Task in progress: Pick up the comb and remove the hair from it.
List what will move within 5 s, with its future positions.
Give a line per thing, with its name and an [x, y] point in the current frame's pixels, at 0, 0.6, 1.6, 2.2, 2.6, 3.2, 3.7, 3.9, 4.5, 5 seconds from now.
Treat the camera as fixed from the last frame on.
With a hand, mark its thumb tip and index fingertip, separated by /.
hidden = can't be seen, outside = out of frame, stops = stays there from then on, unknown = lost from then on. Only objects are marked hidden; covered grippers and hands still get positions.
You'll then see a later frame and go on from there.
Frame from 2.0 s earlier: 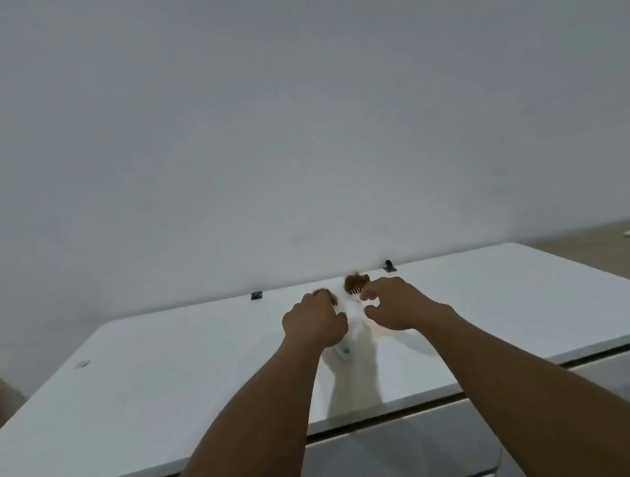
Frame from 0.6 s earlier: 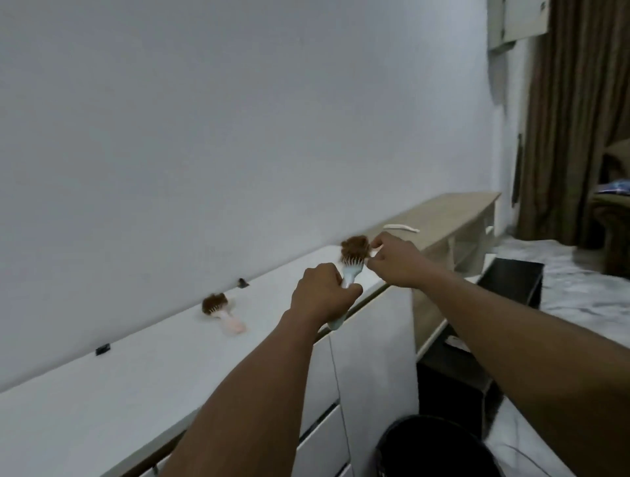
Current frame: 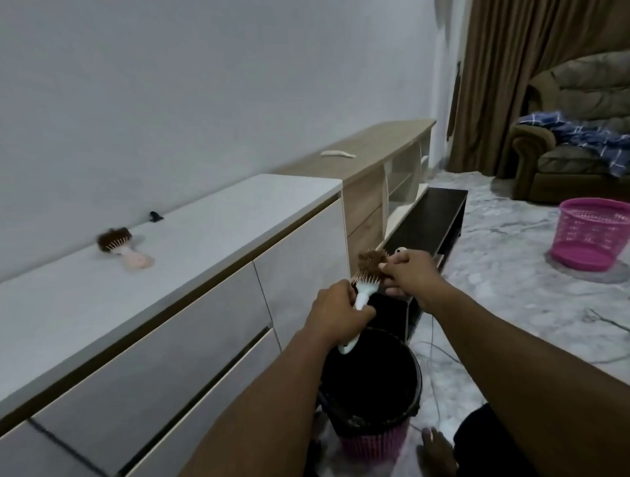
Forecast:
mint green hairbrush: [362, 296] [351, 376] [345, 380] [343, 380] [343, 378] stops
clump of brown hair: [371, 262] [358, 354] [349, 362] [347, 361] [349, 361] [356, 359] [349, 363] [353, 362] [353, 355] [356, 357]
left hand: [373, 306]/[357, 303] [353, 386]/[341, 384] [348, 388]/[339, 383] [345, 387]/[336, 381] [346, 387]/[338, 382] stops
right hand: [380, 268]/[387, 266] [366, 361]/[365, 364] [359, 367]/[359, 368] [356, 367]/[355, 367] [358, 354]/[354, 354] [366, 359]/[363, 357] [352, 368]/[350, 361] [360, 359]/[356, 357] [362, 353]/[356, 354] [355, 361]/[355, 354]

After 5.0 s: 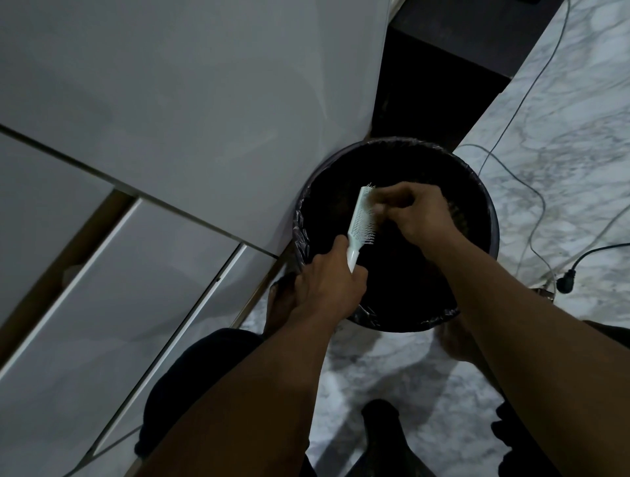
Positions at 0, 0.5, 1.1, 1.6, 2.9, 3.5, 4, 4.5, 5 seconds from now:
mint green hairbrush: [356, 238] [352, 234] [352, 235] [355, 232] [358, 230] [351, 228] [358, 227] [370, 231] [357, 230]
left hand: [358, 261]/[347, 248] [354, 258]/[342, 247] [353, 258]/[341, 246] [352, 257]/[338, 235] [360, 257]/[348, 247] [359, 253]/[349, 251] [361, 256]/[351, 249] [372, 259]/[362, 262] [363, 259]/[356, 257]
right hand: [374, 211]/[376, 196] [379, 179]/[378, 190] [404, 174]/[399, 193] [369, 204]/[377, 217] [371, 187]/[364, 217] [397, 184]/[398, 182] [376, 185]/[374, 203] [374, 175]/[380, 176] [382, 179]/[385, 184]

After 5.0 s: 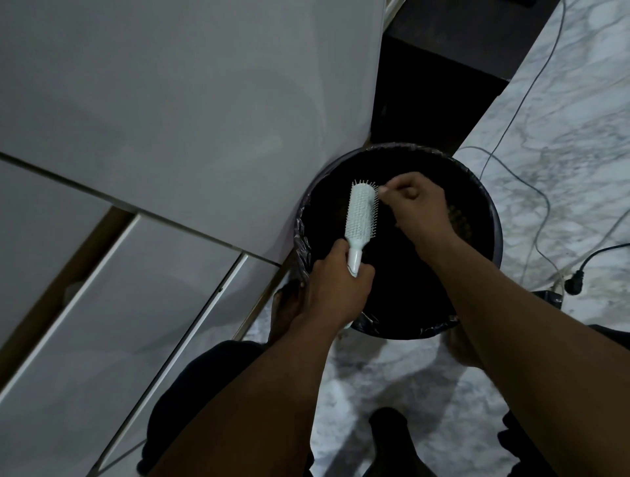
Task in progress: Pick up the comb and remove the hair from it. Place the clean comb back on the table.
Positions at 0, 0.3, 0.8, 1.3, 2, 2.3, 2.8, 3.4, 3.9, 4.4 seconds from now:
right hand: [381, 186]/[385, 190] [348, 218]/[362, 206] [394, 184]/[385, 210] [395, 224]/[398, 219] unknown

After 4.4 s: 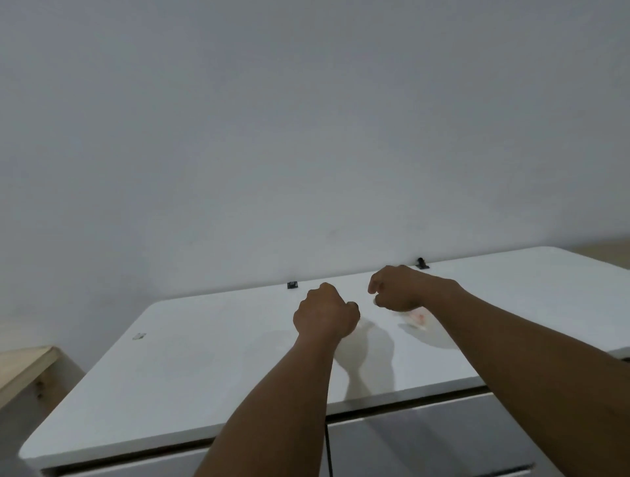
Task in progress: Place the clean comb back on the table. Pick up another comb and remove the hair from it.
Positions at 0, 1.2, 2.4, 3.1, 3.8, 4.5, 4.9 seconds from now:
pink hairbrush: [413, 315] [422, 287] outside outside outside outside outside
clump of brown hair: hidden [417, 270] outside outside outside outside outside
left hand: [345, 303]/[330, 300] [442, 299]/[421, 306] outside outside outside outside outside
right hand: [377, 301]/[368, 295] [459, 295]/[450, 293] outside outside outside outside outside

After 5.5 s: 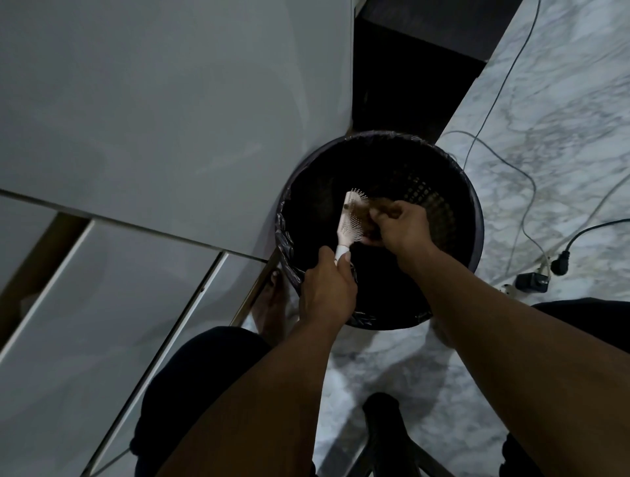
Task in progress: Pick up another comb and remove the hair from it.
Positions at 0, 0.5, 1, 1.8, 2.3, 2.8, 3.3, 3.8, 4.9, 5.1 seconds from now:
pink hairbrush: [348, 232] [349, 233] [356, 227] [352, 229] [341, 225] [351, 227] [351, 227] [351, 228] [348, 216] [344, 219]
clump of brown hair: [364, 213] [369, 208] [378, 212] [378, 211] [368, 208] hidden hidden hidden hidden hidden
left hand: [346, 252]/[338, 265] [351, 252]/[340, 264] [354, 250]/[342, 261] [350, 249]/[339, 261] [341, 247]/[331, 258] [351, 248]/[338, 260] [349, 250]/[335, 260] [350, 250]/[336, 259] [346, 243]/[332, 248] [343, 244]/[330, 251]
right hand: [372, 210]/[372, 212] [342, 214]/[356, 201] [386, 203]/[386, 205] [381, 206]/[379, 203] [378, 208]/[406, 206] [365, 206]/[367, 218] [395, 203]/[378, 194] [357, 209]/[363, 218] [362, 209]/[353, 213] [364, 207]/[362, 218]

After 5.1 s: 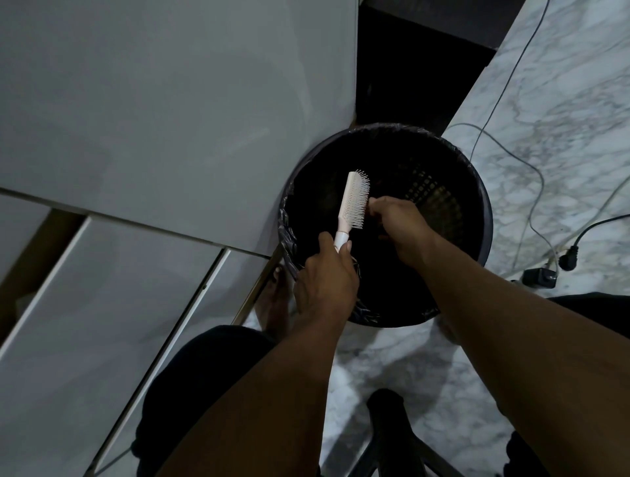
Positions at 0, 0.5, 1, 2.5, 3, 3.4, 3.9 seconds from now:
pink hairbrush: [348, 214] [330, 218] [344, 214] [353, 218] [330, 217] [342, 219] [351, 220]
left hand: [348, 241]/[334, 247] [333, 241]/[320, 249] [344, 240]/[330, 247] [353, 241]/[341, 253] [332, 240]/[320, 249] [342, 242]/[330, 252] [353, 246]/[342, 252]
right hand: [368, 202]/[367, 213] [392, 208]/[392, 218] [357, 213]/[350, 227] [368, 192]/[367, 222] [399, 206]/[398, 216] [354, 207]/[353, 204] [357, 199]/[361, 205]

